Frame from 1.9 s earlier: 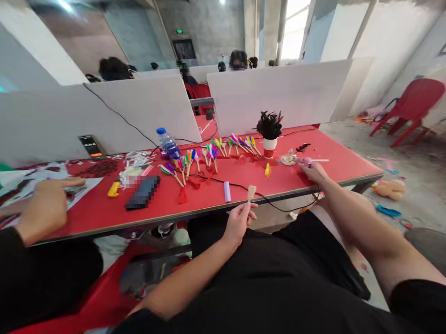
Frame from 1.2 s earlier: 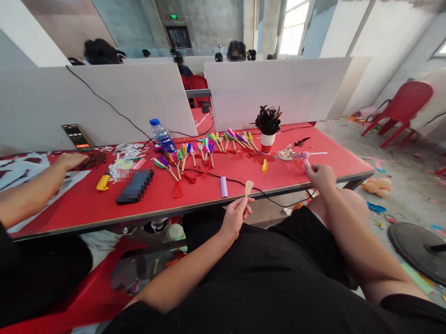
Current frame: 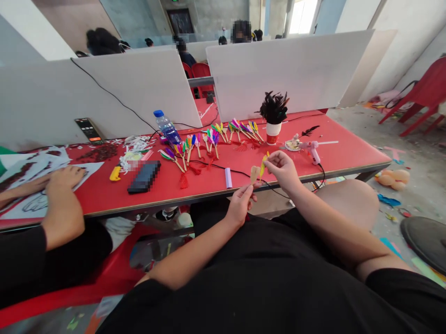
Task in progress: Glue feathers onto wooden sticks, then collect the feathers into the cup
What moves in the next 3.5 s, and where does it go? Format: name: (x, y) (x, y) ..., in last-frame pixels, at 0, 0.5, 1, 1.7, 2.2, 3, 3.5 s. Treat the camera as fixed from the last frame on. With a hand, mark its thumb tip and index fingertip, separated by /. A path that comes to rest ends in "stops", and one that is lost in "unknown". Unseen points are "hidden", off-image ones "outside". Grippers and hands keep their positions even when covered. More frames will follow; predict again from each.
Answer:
yellow feather: (263, 164) (265, 165) (260, 165) (257, 170) (256, 168) (256, 170) (257, 172)
right hand: (263, 160)/(270, 160) (259, 173)/(262, 174) (252, 177)/(258, 175) (251, 178)/(260, 178) (250, 178)/(257, 175) (250, 179)/(258, 176) (251, 182)/(256, 179)

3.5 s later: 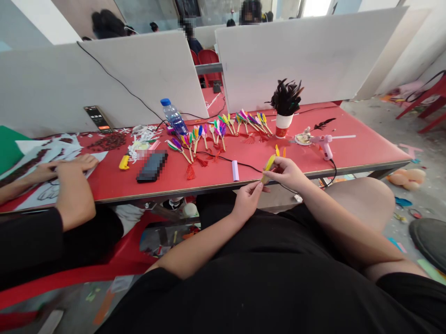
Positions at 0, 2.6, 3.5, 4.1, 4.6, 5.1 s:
pink hot glue gun: (324, 141) hidden (294, 185) (291, 187) stops

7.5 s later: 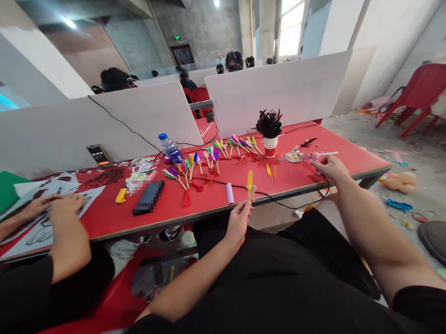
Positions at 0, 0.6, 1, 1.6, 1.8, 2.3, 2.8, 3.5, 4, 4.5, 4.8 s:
wooden paddle-shaped stick: (250, 198) (248, 197) (249, 197) (253, 199) (254, 201) (256, 204) (256, 205) (254, 201) (253, 201) (249, 201) (242, 199)
yellow feather: (250, 179) (247, 179) (248, 178) (253, 179) (257, 181) (261, 183) (261, 185) (259, 184) (257, 184) (248, 184) (236, 182)
golden yellow feather: (268, 170) (268, 170) (263, 180) (275, 175) (269, 181) (256, 190) (258, 192) (257, 187) (256, 185) (250, 183) (240, 180)
right hand: (311, 162)/(321, 168) (268, 180)/(274, 179) (276, 187)/(277, 188) (271, 187)/(276, 183) (259, 190)/(265, 188) (254, 198)/(259, 195) (254, 198)/(258, 197) (253, 194)/(262, 192) (252, 195)/(261, 194) (290, 175)/(298, 180) (315, 170)/(325, 172)

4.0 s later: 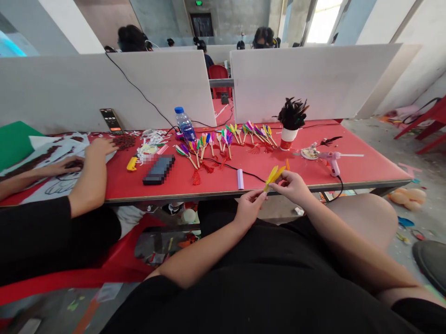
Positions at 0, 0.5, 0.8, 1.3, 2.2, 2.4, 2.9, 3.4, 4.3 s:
wooden paddle-shaped stick: (265, 191) (260, 191) (254, 187) (254, 187) (258, 186) (264, 187) stops
pink hot glue gun: (332, 158) (332, 158) (332, 158) (334, 156) (343, 162) (319, 182) (299, 192) (298, 192) (295, 195)
yellow feather: (272, 174) (261, 173) (250, 170) (250, 169) (256, 167) (266, 167) (270, 168) stops
golden yellow feather: (278, 174) (267, 172) (258, 168) (259, 168) (264, 166) (274, 165) (278, 167) stops
left hand: (268, 193)/(268, 191) (267, 193)/(263, 192) (262, 189)/(257, 191) (262, 189)/(255, 190) (263, 190)/(261, 188) (267, 191)/(265, 190) (270, 192)/(268, 194) stops
right hand: (266, 184)/(274, 185) (305, 172)/(311, 178) (331, 171)/(340, 174) (325, 161)/(328, 166) (329, 162)/(327, 170) (307, 187)/(303, 192) (287, 198)/(289, 202) stops

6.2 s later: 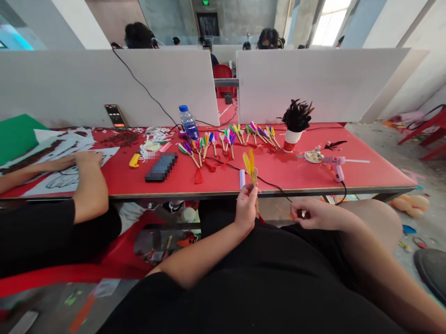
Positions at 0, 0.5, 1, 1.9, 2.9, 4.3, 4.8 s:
wooden paddle-shaped stick: (253, 183) (267, 190) (266, 193) (267, 193) (264, 198) (266, 200) (270, 203)
yellow feather: (247, 163) (270, 171) (274, 176) (274, 178) (269, 179) (274, 181) (278, 185)
golden yellow feather: (252, 161) (275, 171) (280, 175) (280, 177) (275, 178) (280, 180) (284, 184)
small orange feather: hidden (299, 179) (284, 182) (280, 181) (273, 183) (277, 186) (280, 189)
left hand: (259, 187)/(257, 188) (269, 198)/(267, 191) (270, 196)/(267, 192) (271, 196)/(269, 195) (274, 200)/(270, 199) (276, 205)/(271, 203) (278, 208)/(275, 206)
right hand: (297, 225)/(299, 223) (283, 184)/(285, 185) (273, 189)/(273, 189) (273, 189)/(278, 187) (280, 220)/(282, 221) (281, 215)/(276, 218) (283, 218)/(283, 220)

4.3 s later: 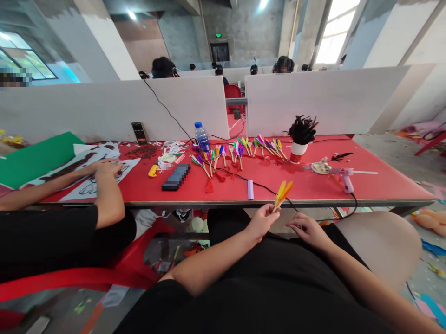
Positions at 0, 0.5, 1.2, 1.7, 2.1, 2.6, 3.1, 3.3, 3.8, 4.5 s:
yellow feather: (282, 190) (285, 194) (282, 191) (281, 190) (279, 190) (271, 183) (273, 184) (273, 184) (276, 186) (271, 183)
golden yellow feather: (287, 189) (291, 194) (289, 190) (288, 190) (285, 190) (277, 183) (279, 183) (278, 183) (281, 186) (277, 183)
small orange feather: (284, 195) (288, 198) (285, 196) (284, 195) (282, 195) (275, 188) (277, 188) (277, 188) (281, 191) (276, 189)
left hand: (284, 214)/(280, 212) (286, 218)/(283, 215) (289, 219)/(284, 216) (286, 216)/(282, 215) (283, 210)/(282, 214) (276, 203)/(277, 205) (275, 203)/(279, 207) (276, 203)/(279, 207) (278, 206)/(278, 211) (278, 206)/(277, 210)
right hand: (289, 225)/(285, 228) (292, 228)/(292, 230) (287, 233)/(286, 236) (287, 232)/(291, 243) (285, 232)/(293, 243) (286, 230)/(288, 233) (286, 231)/(287, 235) (285, 233)/(285, 235) (341, 181)/(354, 184) (337, 169)/(342, 176)

